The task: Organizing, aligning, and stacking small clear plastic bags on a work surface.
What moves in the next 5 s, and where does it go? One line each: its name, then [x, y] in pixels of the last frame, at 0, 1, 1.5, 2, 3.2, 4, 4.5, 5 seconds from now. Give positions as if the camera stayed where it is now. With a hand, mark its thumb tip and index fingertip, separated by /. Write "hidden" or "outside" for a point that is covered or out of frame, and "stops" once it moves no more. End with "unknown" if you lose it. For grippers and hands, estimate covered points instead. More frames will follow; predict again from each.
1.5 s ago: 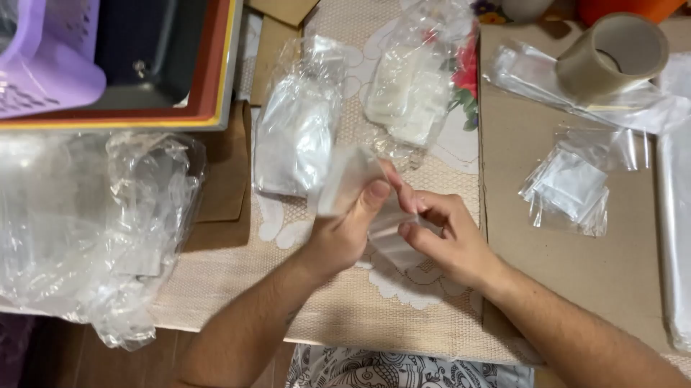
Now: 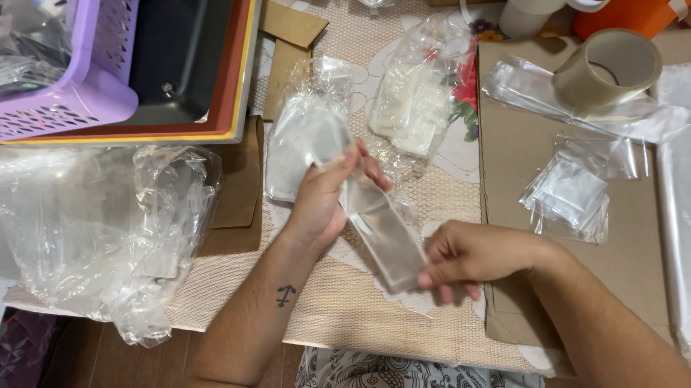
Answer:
stack of long narrow clear plastic bags: [367, 205] [382, 222] [375, 211] [392, 223] [374, 205] [348, 190] [343, 211] [381, 209]
left hand: [348, 148]/[361, 154] [377, 160]/[393, 174] [367, 156]/[381, 163] [430, 216]/[414, 189] [357, 146]/[385, 166] [342, 166]/[370, 186] [338, 198]/[350, 220] [396, 178]/[397, 177]
right hand: [420, 286]/[432, 297] [412, 272]/[412, 270] [417, 277]/[410, 259] [410, 184]/[408, 181] [415, 226]/[413, 227] [377, 247]/[386, 246] [365, 261]/[381, 259] [406, 193]/[406, 205]

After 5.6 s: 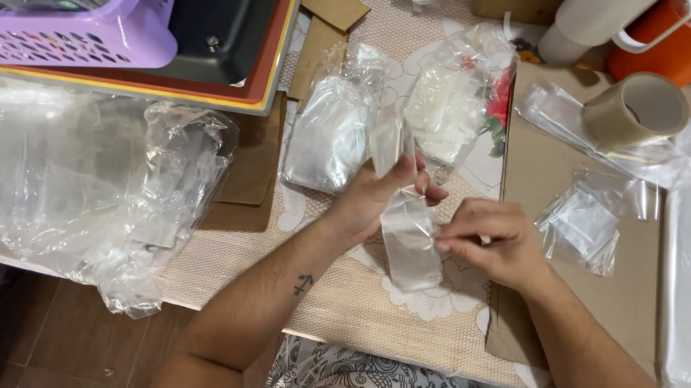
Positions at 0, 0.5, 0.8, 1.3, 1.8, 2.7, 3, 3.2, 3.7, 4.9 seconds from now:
stack of long narrow clear plastic bags: [404, 202] [382, 183] [408, 202] [400, 199] [408, 210] [413, 224] [408, 217] [410, 220] [411, 219] [406, 205]
left hand: [411, 153]/[423, 167] [379, 137]/[397, 149] [431, 172]/[445, 191] [405, 150]/[420, 163] [419, 165]/[431, 173] [450, 207]/[442, 192] [416, 163]/[432, 185] [430, 185]/[432, 205] [434, 182]/[437, 183] [411, 155]/[427, 174]
right hand: [436, 245]/[435, 238] [431, 278]/[432, 249] [392, 226]/[423, 247] [421, 218]/[440, 201] [424, 217]/[420, 219] [440, 197]/[440, 192] [456, 249]/[454, 248] [483, 205]/[470, 203] [452, 191]/[455, 192] [454, 221]/[452, 216]

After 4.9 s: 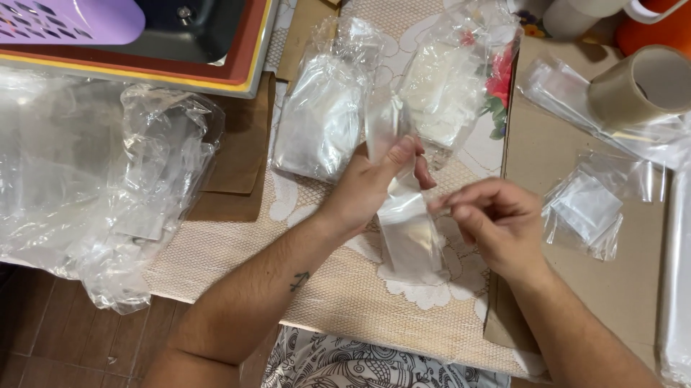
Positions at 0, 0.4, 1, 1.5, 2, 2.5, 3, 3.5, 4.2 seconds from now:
stack of long narrow clear plastic bags: [402, 192] [374, 167] [371, 164] [398, 191] [402, 192] [407, 199] [417, 178] [422, 189] [420, 171]
left hand: [406, 139]/[423, 158] [359, 104]/[382, 117] [358, 107]/[381, 118] [408, 141]/[428, 159] [429, 151]/[445, 165] [412, 131]/[431, 154] [423, 107]/[442, 131] [428, 117]/[443, 135] [425, 113]/[435, 125]
right hand: [452, 208]/[450, 203] [433, 248]/[432, 245] [424, 207]/[436, 200] [400, 218]/[395, 197] [412, 211]/[425, 214] [400, 237]/[404, 242] [420, 217]/[430, 237] [437, 189]/[424, 192] [460, 165]/[462, 154]

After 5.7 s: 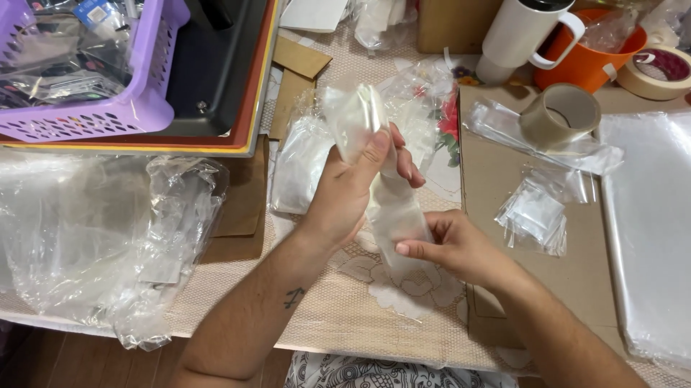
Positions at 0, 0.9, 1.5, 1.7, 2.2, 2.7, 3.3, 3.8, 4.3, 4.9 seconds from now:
stack of long narrow clear plastic bags: [387, 189] [401, 194] [399, 187] [396, 177] [398, 170] [394, 178] [415, 196] [412, 209] [397, 214] [386, 199]
left hand: [384, 127]/[405, 145] [409, 154]/[393, 109] [401, 155]/[414, 153] [389, 139]/[405, 140] [390, 135]/[406, 131] [381, 135]/[399, 135] [435, 200]/[444, 212] [434, 208]/[438, 228] [415, 198]/[421, 194] [368, 153]/[408, 166]
right hand: [392, 252]/[395, 248] [405, 217]/[401, 231] [404, 215]/[399, 227] [427, 207]/[420, 209] [424, 210]/[419, 206] [422, 224]/[423, 215] [449, 176]/[437, 155] [420, 137]/[415, 132] unknown

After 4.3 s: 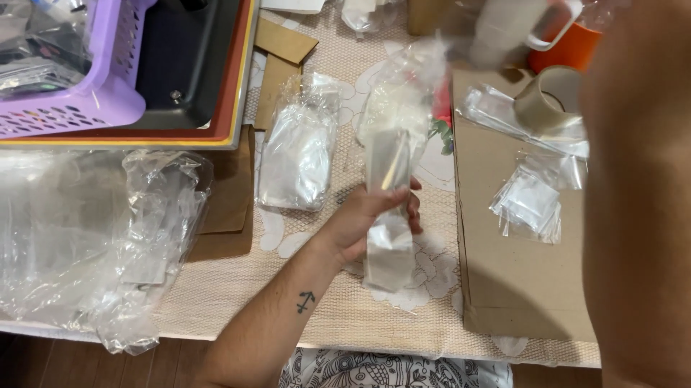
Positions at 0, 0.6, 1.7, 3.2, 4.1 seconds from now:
stack of long narrow clear plastic bags: [390, 210] [378, 195] [373, 197] [381, 217] [368, 206]
single long clear plastic bag: hidden hidden hidden [590, 118] [417, 165]
left hand: [408, 193]/[415, 188] [358, 147]/[401, 159] [376, 159]/[388, 158] [390, 176]/[397, 177] [355, 157]/[385, 168]

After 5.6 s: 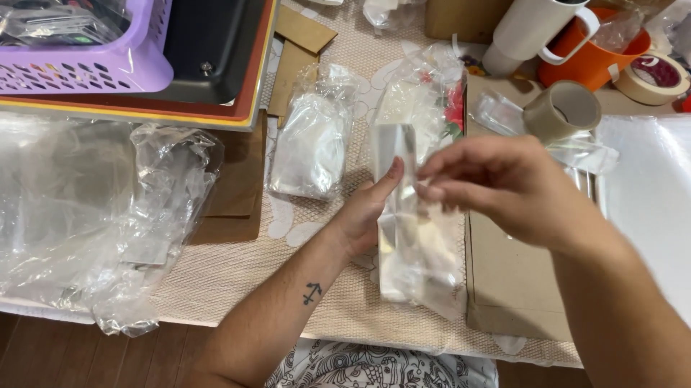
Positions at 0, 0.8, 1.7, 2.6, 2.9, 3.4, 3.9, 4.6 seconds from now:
brown packing tape roll: [561, 112] [561, 112] [584, 100] [473, 187] stops
single long clear plastic bag: [432, 232] [402, 217] hidden hidden hidden hidden hidden hidden
loose pile of long clear plastic bags: [545, 135] [545, 135] [545, 135] [535, 130] [536, 125] [535, 129] [534, 135] [530, 137]
left hand: [400, 161]/[424, 178] [422, 186]/[429, 191] [409, 183]/[412, 174] [407, 183]/[409, 175] stops
right hand: [432, 199]/[421, 177] [402, 159]/[407, 150] [559, 124]/[563, 124] [524, 150]/[535, 115] [523, 146]/[543, 110] [519, 137]/[537, 103] [518, 145]/[531, 129] [514, 125]/[524, 119]

